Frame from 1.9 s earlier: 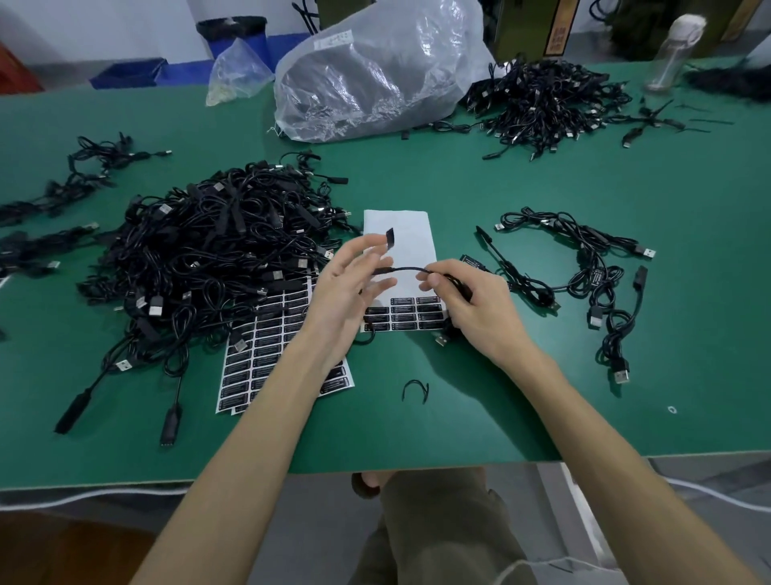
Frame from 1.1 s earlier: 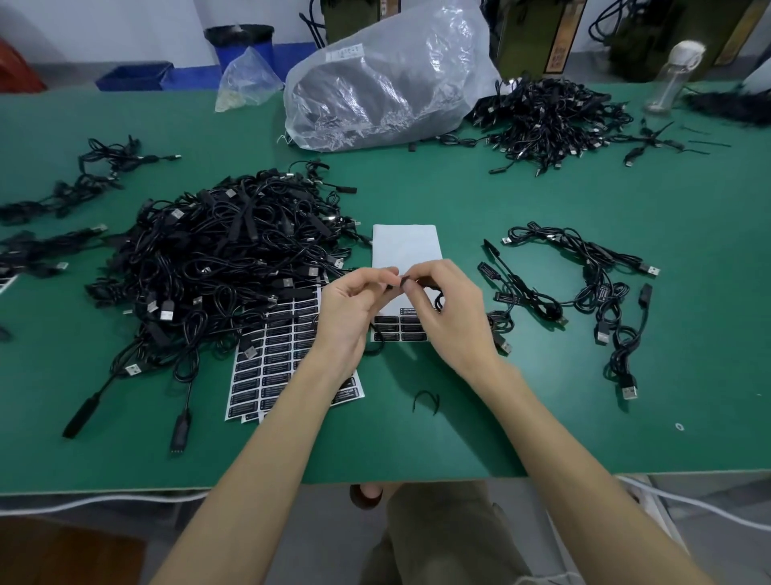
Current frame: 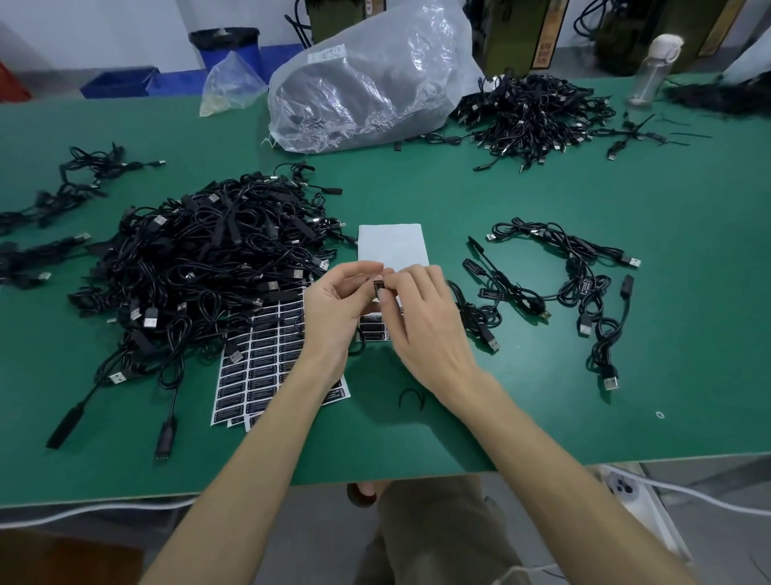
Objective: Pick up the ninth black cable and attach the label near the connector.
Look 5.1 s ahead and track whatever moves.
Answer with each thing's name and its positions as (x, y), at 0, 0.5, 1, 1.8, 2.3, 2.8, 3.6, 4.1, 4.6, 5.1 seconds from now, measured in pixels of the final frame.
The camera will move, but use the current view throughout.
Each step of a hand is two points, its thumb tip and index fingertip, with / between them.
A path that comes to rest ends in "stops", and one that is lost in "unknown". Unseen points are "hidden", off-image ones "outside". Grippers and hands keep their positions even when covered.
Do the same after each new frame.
black USB cable: (472, 312) (471, 314) (472, 313) (483, 315) (485, 303) (482, 309) stops
small black label: (379, 285) (383, 284) (387, 283) (390, 277) (401, 272) (389, 278) stops
left hand: (378, 285)/(380, 269) (395, 281)/(394, 277) (381, 278)/(385, 279) (377, 281)/(377, 260) (361, 265)/(361, 250) (379, 273)/(383, 258) (389, 284)/(398, 267) (389, 287)/(398, 270) stops
right hand: (387, 287)/(388, 287) (393, 285)/(400, 297) (388, 296)/(393, 300) (405, 284)/(401, 288) (418, 273)/(414, 283) (409, 276)/(405, 292) (406, 279)/(407, 294) stops

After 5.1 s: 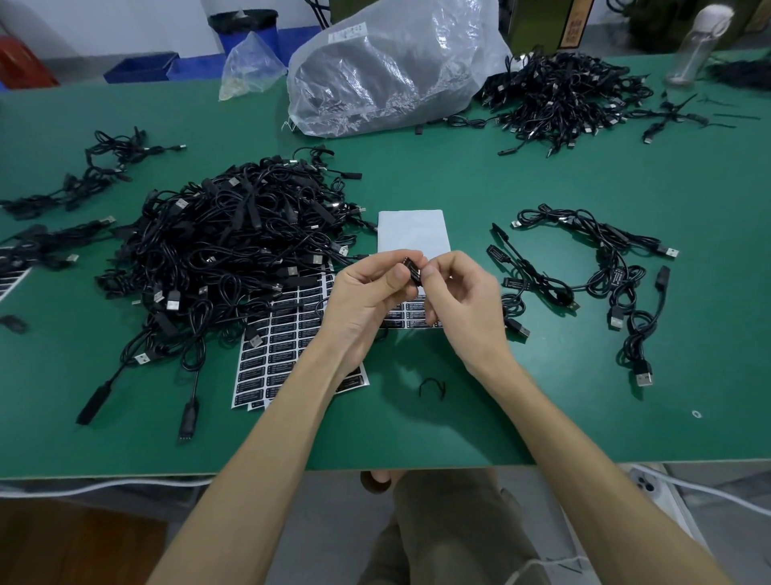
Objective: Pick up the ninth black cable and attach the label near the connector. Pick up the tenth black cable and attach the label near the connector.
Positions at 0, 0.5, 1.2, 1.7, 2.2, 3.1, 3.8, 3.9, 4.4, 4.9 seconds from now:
black USB cable: (510, 302) (509, 302) (518, 306) (519, 306) (525, 305) (555, 293) stops
small black label: (413, 270) (410, 268) (413, 267) (415, 266) (425, 267) (476, 253) (504, 271) (508, 273) (529, 287) (529, 287)
left hand: (412, 270)/(422, 260) (410, 267)/(420, 257) (418, 270)/(420, 258) (404, 262)/(411, 255) (408, 271)/(417, 269) (426, 285)/(438, 284) (406, 282)/(417, 273) (361, 267)/(378, 246) (342, 250)/(330, 244) (324, 250)/(331, 248)
right hand: (428, 269)/(427, 284) (421, 268)/(427, 285) (424, 266)/(434, 284) (419, 266)/(434, 267) (431, 265)/(433, 263) (490, 259)/(505, 238) (487, 276)/(486, 258) (479, 276)/(475, 259) (468, 269)/(465, 266) (466, 274)/(461, 267)

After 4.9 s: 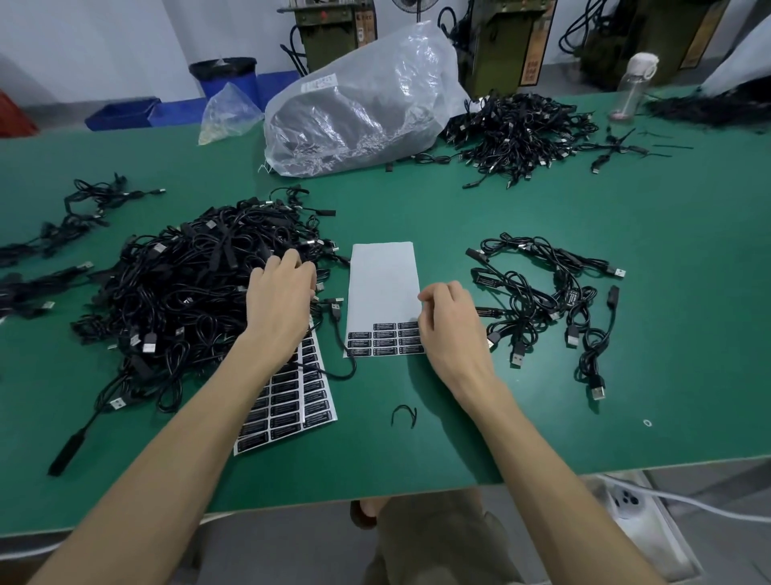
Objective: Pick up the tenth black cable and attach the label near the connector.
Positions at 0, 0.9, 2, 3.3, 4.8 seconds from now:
black USB cable: (316, 303) (430, 265) (395, 308) (412, 306) (410, 306)
left hand: (299, 286)/(305, 284) (408, 268)/(427, 277) (393, 291)/(389, 296) (393, 330)/(386, 310) (386, 326)/(381, 317)
right hand: (432, 302)/(428, 296) (405, 299)/(401, 291) (398, 311)/(393, 316) (416, 305)/(416, 307) (413, 304)/(412, 307)

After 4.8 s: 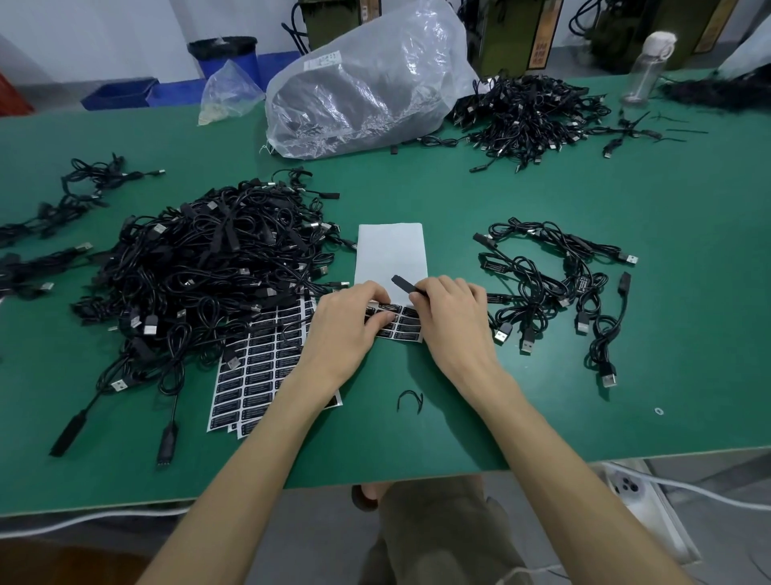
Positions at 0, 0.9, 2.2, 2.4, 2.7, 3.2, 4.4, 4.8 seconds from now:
black USB cable: (417, 291) (409, 294) (408, 295) (407, 295) (407, 295) (408, 294) (409, 297) (404, 306)
right hand: (419, 289)/(418, 292) (412, 293)/(414, 295) (411, 294)/(412, 295) (410, 295)/(412, 296) (410, 295)/(412, 297) (411, 294)/(412, 296) (413, 297)/(412, 296) (402, 312)/(396, 300)

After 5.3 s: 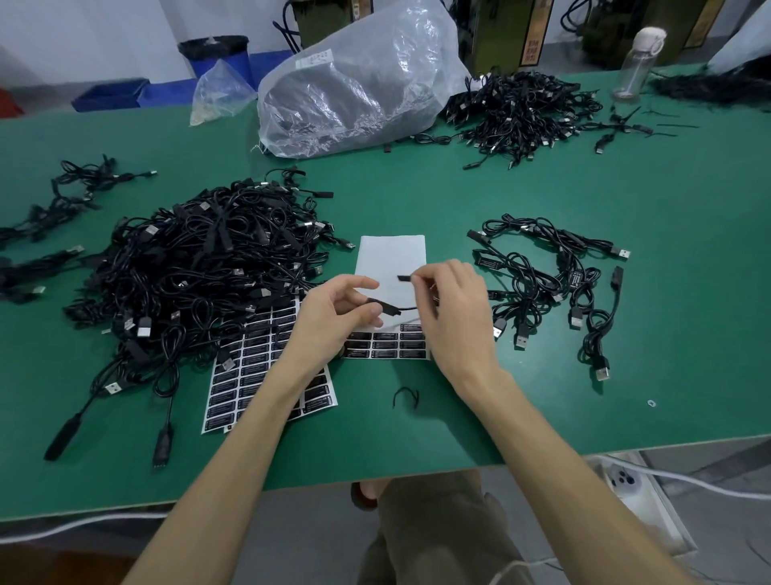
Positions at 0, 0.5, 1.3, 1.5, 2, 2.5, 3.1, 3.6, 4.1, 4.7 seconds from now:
black USB cable: (407, 309) (460, 297) (473, 316) (472, 315) (470, 313) (474, 314) (461, 307) (458, 307) (466, 305) (469, 307)
small black label: (405, 277) (371, 292) (383, 293) (382, 296) (383, 294) (393, 290) (390, 304) (375, 306) (385, 288) (384, 292)
left hand: (376, 309)/(378, 288) (374, 301)/(374, 290) (378, 297)/(375, 288) (375, 290)/(374, 294) (374, 295)/(373, 298) (379, 306)/(380, 300) (381, 308)/(384, 303) (372, 302)/(371, 301) (368, 303)/(376, 277) (371, 307)/(364, 277)
right hand: (421, 280)/(422, 284) (386, 292)/(380, 297) (396, 294)/(390, 296) (391, 294)/(386, 294) (391, 297)/(384, 288) (392, 297)/(400, 275) (375, 310)/(388, 281) (374, 306)/(379, 305) (395, 298)/(396, 296) (398, 292)/(390, 291)

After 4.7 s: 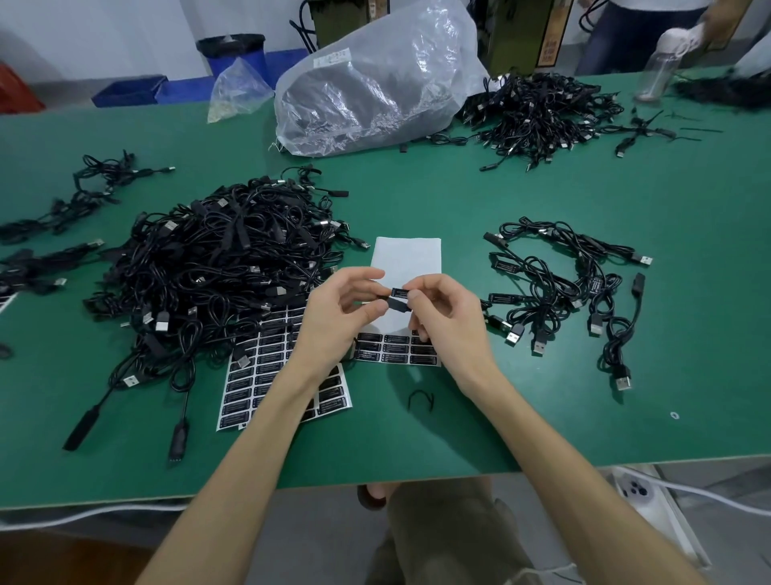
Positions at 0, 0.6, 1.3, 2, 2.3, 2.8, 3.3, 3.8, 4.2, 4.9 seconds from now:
black USB cable: (487, 311) (485, 308) (484, 307) (484, 308) (484, 307) (480, 305) (485, 309) (476, 277) (527, 290) (557, 300)
small black label: (400, 293) (399, 304) (400, 305) (400, 307) (401, 305) (398, 311) (393, 301) (410, 299) (454, 291) hidden
left hand: (387, 308)/(380, 277) (394, 316)/(393, 286) (397, 320)/(394, 288) (399, 319)/(396, 288) (400, 315)/(395, 290) (393, 313)/(397, 293) (382, 303)/(386, 285) (403, 315)/(404, 300) (408, 322)/(412, 310) (339, 278)/(340, 269)
right hand: (414, 294)/(407, 292) (411, 296)/(405, 299) (412, 297)/(405, 299) (410, 299)/(406, 300) (411, 298)/(405, 301) (404, 307)/(402, 309) (402, 296)/(403, 303) (429, 288)/(426, 286) (485, 289)/(483, 274) (466, 283)/(453, 283)

